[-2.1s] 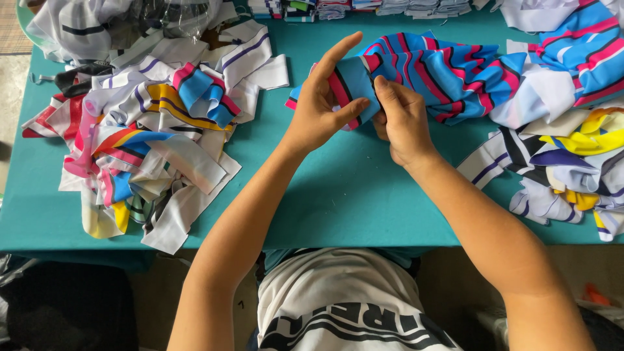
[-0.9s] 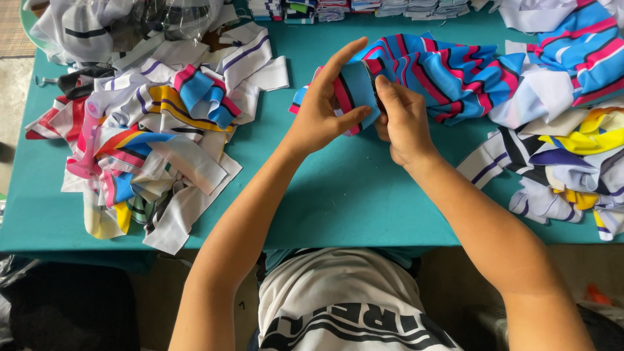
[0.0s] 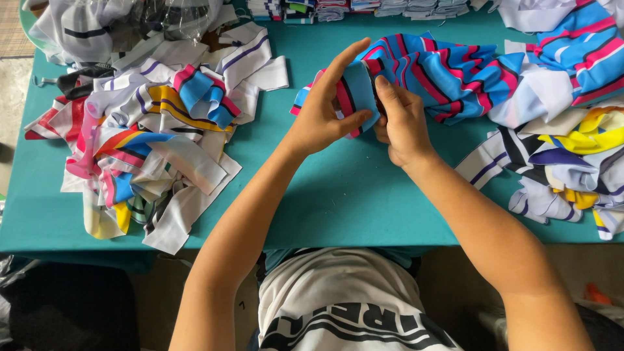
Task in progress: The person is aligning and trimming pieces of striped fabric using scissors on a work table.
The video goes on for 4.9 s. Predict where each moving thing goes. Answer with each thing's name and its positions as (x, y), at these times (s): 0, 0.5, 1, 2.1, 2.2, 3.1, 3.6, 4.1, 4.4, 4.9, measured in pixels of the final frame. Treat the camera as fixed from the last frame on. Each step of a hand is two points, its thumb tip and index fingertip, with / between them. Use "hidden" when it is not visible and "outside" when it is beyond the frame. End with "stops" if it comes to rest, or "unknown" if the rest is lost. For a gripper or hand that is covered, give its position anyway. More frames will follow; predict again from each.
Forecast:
blue and pink striped fabric: (425, 75) (425, 75) (424, 76) (422, 75) (422, 76) (406, 77) (396, 84) (397, 79) (409, 57) (412, 76)
small thread snip scissors: (377, 92) (377, 92) (377, 92) (378, 93) (378, 93) (447, 70) (484, 46) (477, 35) (437, 58) (361, 100)
left hand: (373, 112)/(365, 44) (370, 112)/(362, 41) (372, 115)/(364, 43) (373, 123)/(371, 46) (372, 122)/(371, 46) (316, 62)/(320, 40) (316, 60)/(320, 36) (332, 84)/(335, 60) (334, 75)/(335, 40) (357, 90)/(341, 28)
right hand: (378, 80)/(387, 109) (377, 81)/(390, 112) (381, 81)/(389, 111) (380, 80)/(387, 111) (380, 79)/(387, 110) (429, 76)/(435, 69) (475, 29)/(472, 34) (468, 39)/(478, 33) (392, 71)/(390, 94) (366, 89)/(360, 124)

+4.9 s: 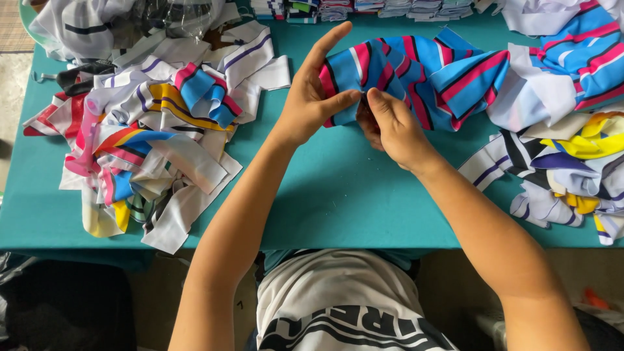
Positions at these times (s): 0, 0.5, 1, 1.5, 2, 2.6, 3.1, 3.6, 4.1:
small thread snip scissors: (365, 101) (375, 92) (373, 93) (375, 93) (377, 91) (378, 92) (381, 92) (379, 91) (379, 97)
left hand: (361, 91)/(346, 28) (372, 94)/(353, 32) (370, 94)/(350, 29) (374, 100)/(359, 34) (376, 104)/(361, 36) (378, 111)/(365, 37) (376, 114)/(367, 38) (374, 115)/(369, 41) (368, 112)/(364, 39)
right hand: (370, 90)/(364, 125) (380, 83)/(376, 114) (378, 84)/(377, 114) (378, 85)/(380, 115) (382, 83)/(381, 114) (383, 83)/(381, 112) (386, 79)/(382, 116) (382, 81)/(382, 114) (382, 81)/(374, 108)

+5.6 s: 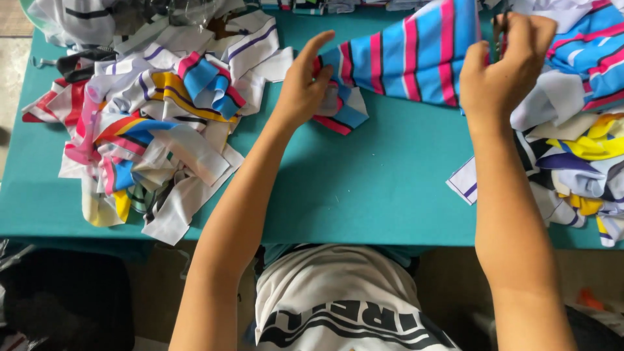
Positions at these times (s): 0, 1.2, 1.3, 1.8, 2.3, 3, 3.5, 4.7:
blue and pink striped fabric: (405, 60) (423, 70) (424, 70) (426, 71) (428, 70) stops
small thread snip scissors: (500, 31) (377, 106) (377, 106) (373, 104) (376, 96) (382, 92) (383, 90) (387, 87)
left hand: (328, 67)/(332, 33) (356, 76)/(334, 16) (358, 73)/(335, 14) (359, 73)/(337, 25) (366, 87)/(352, 26) (373, 81)/(345, 19) (373, 82)/(345, 20) (379, 87)/(350, 19)
right hand: (490, 48)/(497, 27) (380, 82)/(367, 125) (382, 81)/(366, 121) (378, 82)/(363, 122) (386, 78)/(364, 118) (387, 77)/(385, 120) (388, 77)/(385, 119) (392, 75)/(390, 113)

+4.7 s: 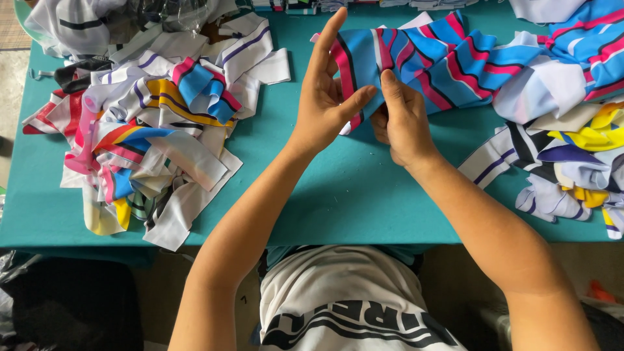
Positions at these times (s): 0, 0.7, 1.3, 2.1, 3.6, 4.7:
small thread snip scissors: (381, 85) (382, 85) (386, 83) (388, 83) stops
left hand: (373, 86)/(341, 18) (373, 86)/(339, 18) (378, 91)/(349, 21) (380, 94)/(352, 23) (388, 108)/(374, 35) (377, 115)/(379, 37)
right hand: (386, 73)/(386, 111) (386, 73)/(384, 113) (390, 70)/(398, 108) (392, 69)/(396, 107) (399, 64)/(398, 103) (397, 65)/(393, 103)

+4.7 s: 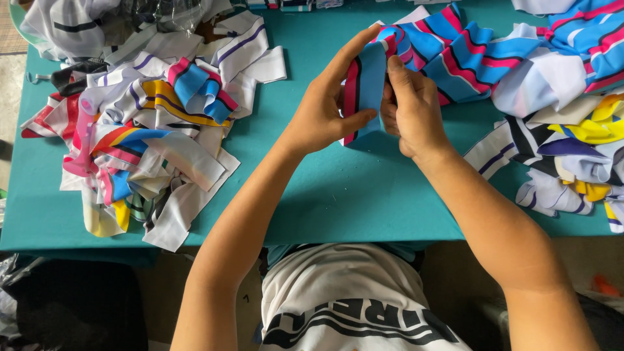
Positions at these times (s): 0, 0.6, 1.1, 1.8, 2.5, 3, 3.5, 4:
blue and pink striped fabric: (434, 58) (409, 71) (411, 72) (441, 59) (422, 65) stops
small thread snip scissors: (388, 76) (451, 53) (471, 43) (418, 70) (370, 94) (373, 89) (375, 86) (377, 87)
left hand: (375, 112)/(374, 32) (325, 55)/(331, 43) (334, 66)/(339, 28) (336, 60)/(340, 31) (359, 81)/(343, 23) (363, 82)/(360, 35) (365, 83)/(342, 20) (366, 87)/(346, 23)
right hand: (394, 61)/(390, 99) (427, 68)/(442, 50) (445, 31)/(458, 5) (397, 58)/(383, 76) (376, 69)/(365, 118) (376, 69)/(383, 119) (380, 68)/(377, 113) (382, 66)/(382, 118)

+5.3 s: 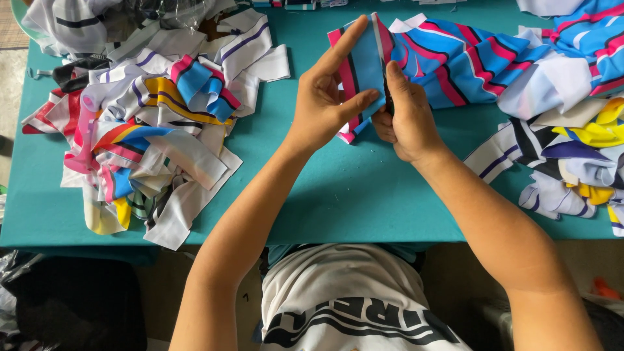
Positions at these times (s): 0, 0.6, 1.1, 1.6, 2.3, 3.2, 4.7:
blue and pink striped fabric: (431, 62) (434, 62) (436, 62) (438, 62) (443, 61) (446, 61) (441, 58)
small thread snip scissors: (387, 88) (391, 85) (392, 83) (394, 81) (402, 79) (405, 77) (407, 70)
left hand: (379, 91)/(361, 25) (385, 97)/(368, 30) (386, 98)/(371, 31) (388, 102)/(376, 32) (393, 111)/(387, 39) (392, 118)/(394, 47) (356, 67)/(350, 28)
right hand: (392, 65)/(392, 111) (393, 63)/(393, 107) (395, 63)/(398, 106) (397, 60)/(395, 102) (409, 54)/(383, 85) (416, 52)/(402, 99) (373, 80)/(389, 96)

